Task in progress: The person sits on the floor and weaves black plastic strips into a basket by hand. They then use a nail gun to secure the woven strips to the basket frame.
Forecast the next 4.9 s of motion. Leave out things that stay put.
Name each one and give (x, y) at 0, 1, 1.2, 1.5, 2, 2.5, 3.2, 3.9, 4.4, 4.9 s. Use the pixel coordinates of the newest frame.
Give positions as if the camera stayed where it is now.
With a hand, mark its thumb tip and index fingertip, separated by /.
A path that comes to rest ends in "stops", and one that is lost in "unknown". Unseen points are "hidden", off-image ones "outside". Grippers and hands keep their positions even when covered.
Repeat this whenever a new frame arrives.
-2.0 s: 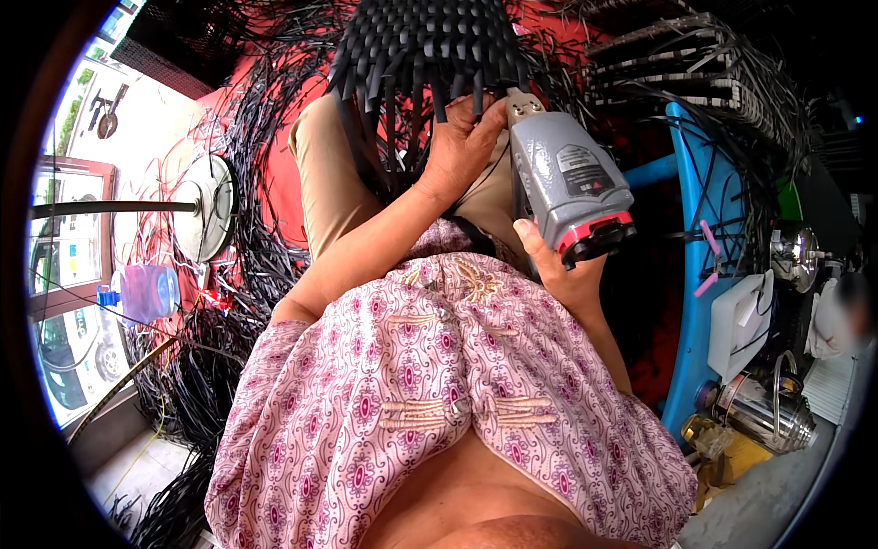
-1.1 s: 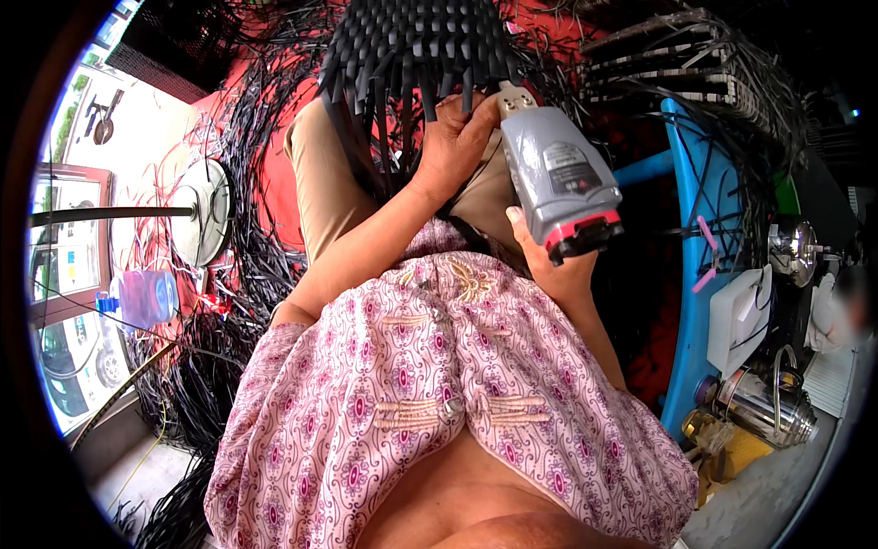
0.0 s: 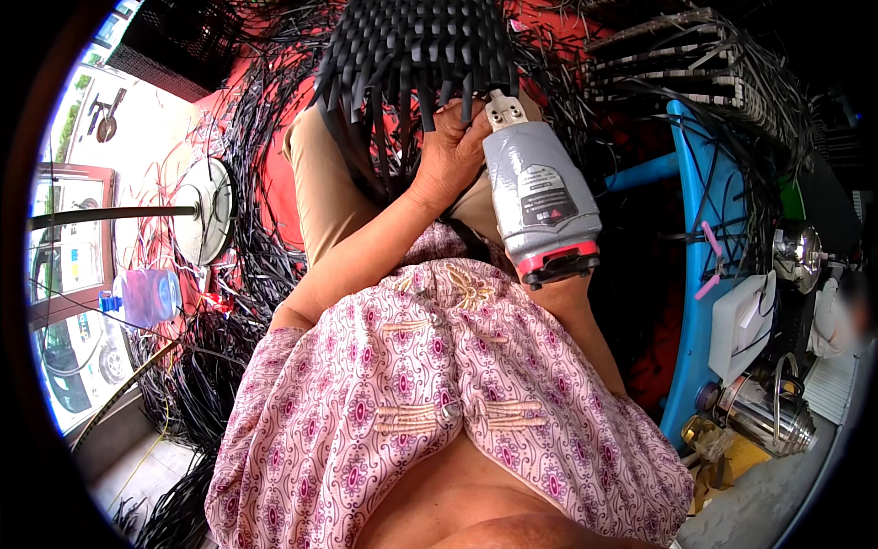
gray and red nail gun: (542, 192) (552, 192) (552, 192) (548, 192) (584, 186) (598, 201) (592, 201) (535, 188) (530, 179) (526, 180)
left hand: (497, 116)/(496, 119) (500, 113)/(491, 127) (501, 134)/(495, 121) (502, 117)/(492, 123) (498, 103)/(490, 131) (451, 57)/(475, 116) (469, 89)/(481, 114) (463, 95)/(478, 114) (463, 101)/(473, 94) (464, 100)/(482, 116)
right hand: (505, 243)/(524, 213) (508, 238)/(514, 225) (510, 244)/(529, 213) (507, 247)/(531, 210) (527, 231)/(549, 215) (544, 245)/(568, 229) (547, 245)/(567, 230) (497, 242)/(510, 235) (488, 232)/(502, 223) (484, 227)/(494, 217)

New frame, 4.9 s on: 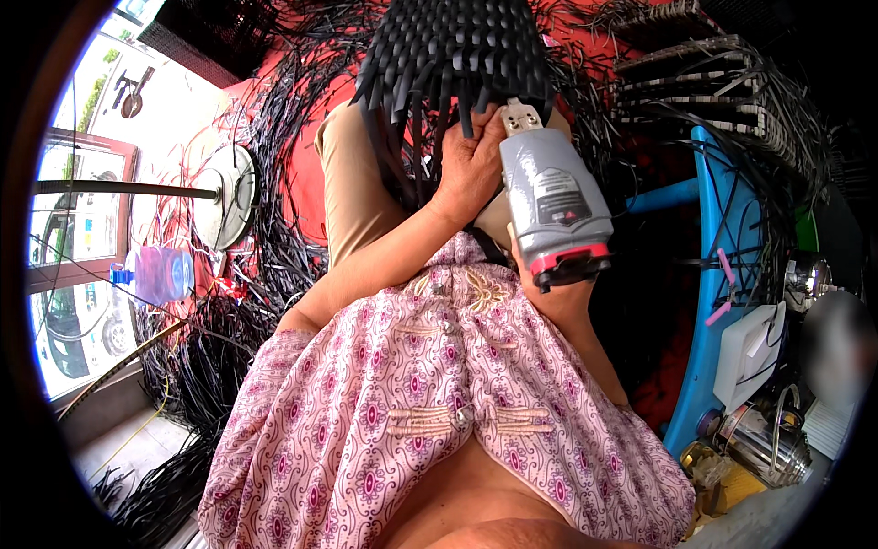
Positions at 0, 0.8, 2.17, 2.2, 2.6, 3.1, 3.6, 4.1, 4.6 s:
gray and red nail gun: (554, 195) (545, 195) (612, 213) (612, 212) (612, 207) (607, 208) (605, 208) (607, 209) (550, 206)
left hand: (500, 111)/(516, 129) (492, 117)/(512, 119) (507, 123)/(501, 141) (514, 124)/(508, 145) (524, 132)/(501, 143) (459, 72)/(486, 91) (464, 70)/(483, 89) (491, 109)/(503, 121) (484, 114)/(491, 133)
right hand: (510, 237)/(521, 228) (512, 251)/(537, 209) (561, 250)/(582, 241) (562, 249)/(584, 241) (563, 247)/(586, 237) (559, 251)/(576, 242) (561, 250)/(578, 241) (559, 248)/(575, 240) (511, 255)/(520, 250)

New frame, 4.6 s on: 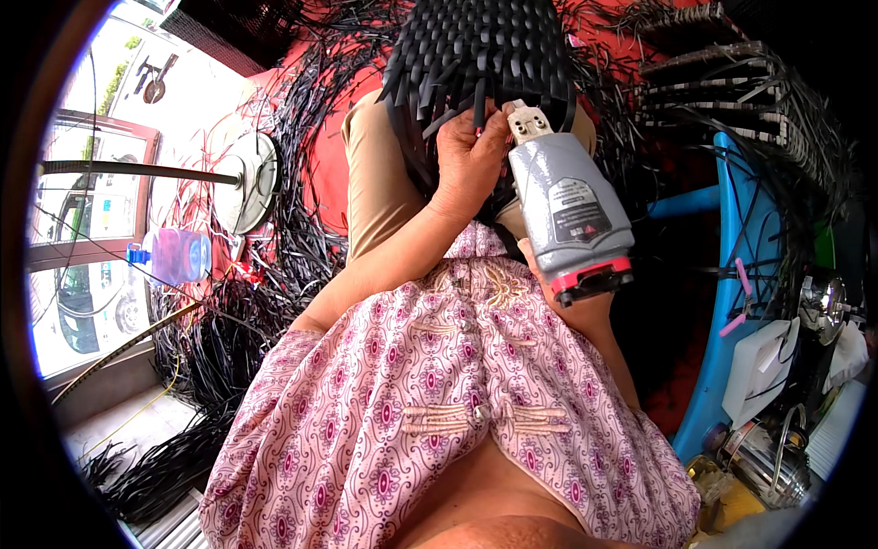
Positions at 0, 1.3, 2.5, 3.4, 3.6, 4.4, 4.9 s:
gray and red nail gun: (568, 205) (567, 196) (615, 211) (623, 215) (621, 214) (552, 201) (544, 185)
left hand: (504, 110)/(511, 128) (505, 111)/(512, 119) (484, 139)/(481, 138) (497, 63)/(507, 109) (487, 77)/(504, 104) (507, 139)/(501, 122) (501, 141)/(498, 102)
right hand: (527, 252)/(536, 248) (518, 236)/(525, 230) (557, 245)/(574, 236) (565, 253)/(593, 235) (564, 255)/(594, 235) (524, 254)/(520, 246) (504, 228)/(512, 229)

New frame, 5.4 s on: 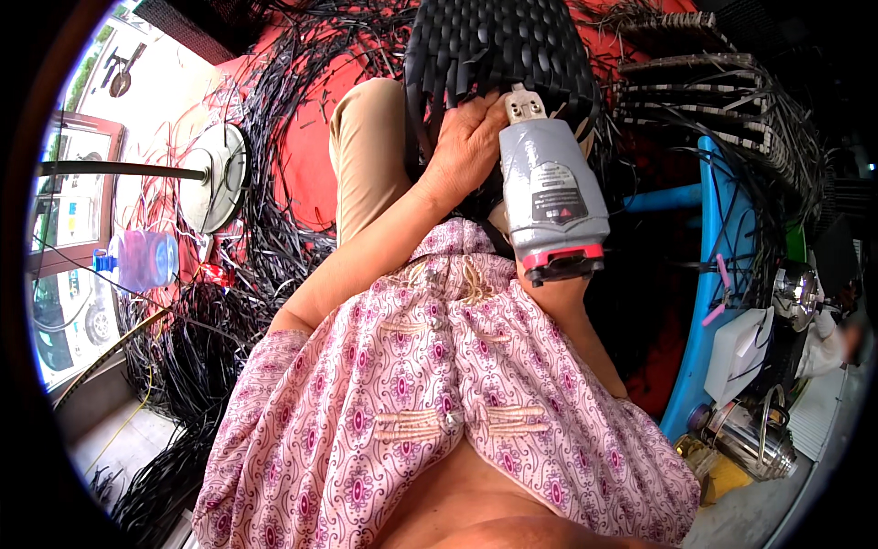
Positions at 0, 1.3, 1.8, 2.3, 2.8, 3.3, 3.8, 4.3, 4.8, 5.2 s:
gray and red nail gun: (551, 188) (566, 183) (611, 206) (623, 211) (619, 211) (624, 209) (622, 209) (620, 208) (594, 205) (548, 191)
black woven basket: (498, 60) (495, 47) (502, 48) (511, 45) (517, 45) (506, 40) (515, 32) (517, 37) (495, 53) (489, 44)
left hand: (507, 112)/(513, 110) (507, 109)/(521, 120) (489, 121)/(474, 127) (503, 131)/(472, 104) (509, 115)/(505, 139) (514, 110)/(479, 119) (445, 35)/(464, 85) (477, 69)/(480, 86) (479, 94)/(488, 110) (476, 95)/(491, 113)
right hand: (500, 236)/(538, 194) (518, 229)/(539, 209) (553, 244)/(583, 227) (575, 250)/(606, 234) (572, 248)/(602, 234) (573, 250)/(601, 231) (568, 253)/(603, 230) (570, 249)/(606, 227) (540, 250)/(562, 230) (504, 244)/(521, 231)

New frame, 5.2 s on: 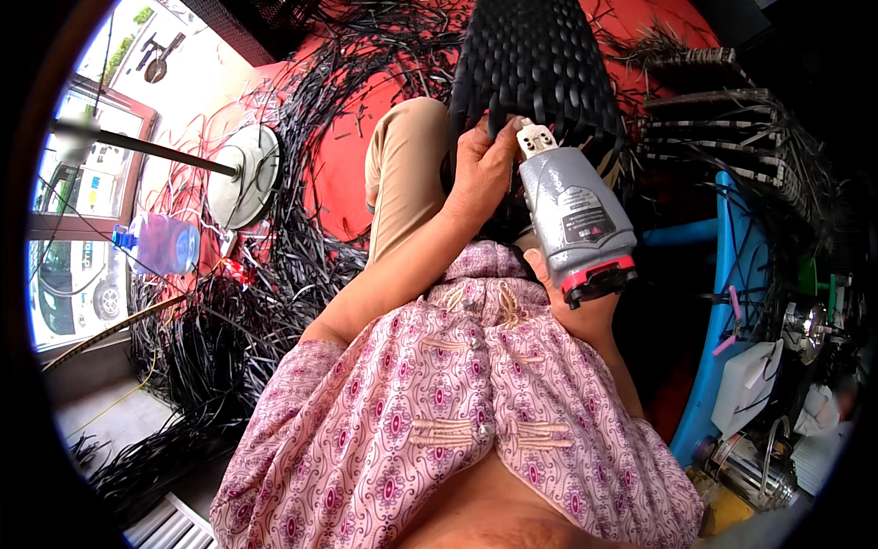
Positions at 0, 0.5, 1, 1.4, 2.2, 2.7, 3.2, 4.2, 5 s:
gray and red nail gun: (576, 214) (576, 203) (572, 206) (562, 206) (614, 227) (604, 224) (594, 219) (554, 188) (552, 184)
left hand: (516, 120)/(529, 138) (521, 124)/(533, 131) (521, 126)/(531, 128) (520, 125)/(531, 127) (515, 153)/(507, 144) (509, 100)/(514, 123) (512, 109)/(489, 123) (504, 144)/(509, 120) (502, 118)/(522, 132)
right hand: (533, 261)/(549, 251) (526, 246)/(547, 231) (531, 245)/(540, 239) (519, 245)/(545, 213) (550, 270)/(555, 248) (554, 267)/(572, 249) (548, 260)/(563, 251) (510, 240)/(531, 225) (502, 227)/(530, 205)

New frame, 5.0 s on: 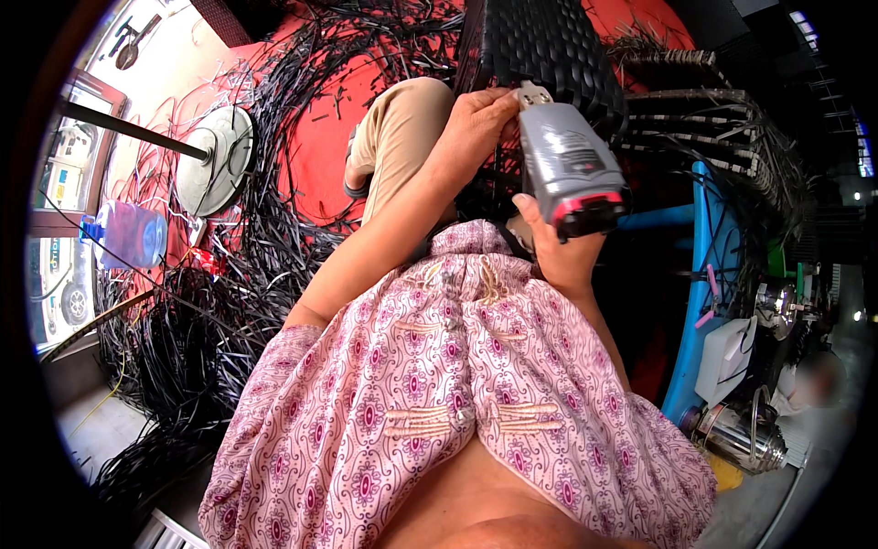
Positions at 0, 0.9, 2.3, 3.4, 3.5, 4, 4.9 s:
gray and red nail gun: (568, 158) (586, 182) (543, 154) (554, 147) (568, 149) (715, 231) (730, 221)
black woven basket: (542, 58) (557, 59) (536, 51) (532, 46) (535, 46) (539, 66) (530, 94)
left hand: (518, 94)/(533, 110) (490, 54)/(508, 82) (490, 82)/(500, 102) (490, 82)/(497, 96) (493, 83)/(497, 99) (451, 65)/(440, 64) (464, 101)/(443, 93)
right hand: (518, 197)/(547, 176) (536, 227)/(560, 204) (512, 201)/(528, 179) (505, 195)/(531, 177) (517, 198)/(542, 185) (699, 240)/(722, 224) (725, 282)/(728, 283)

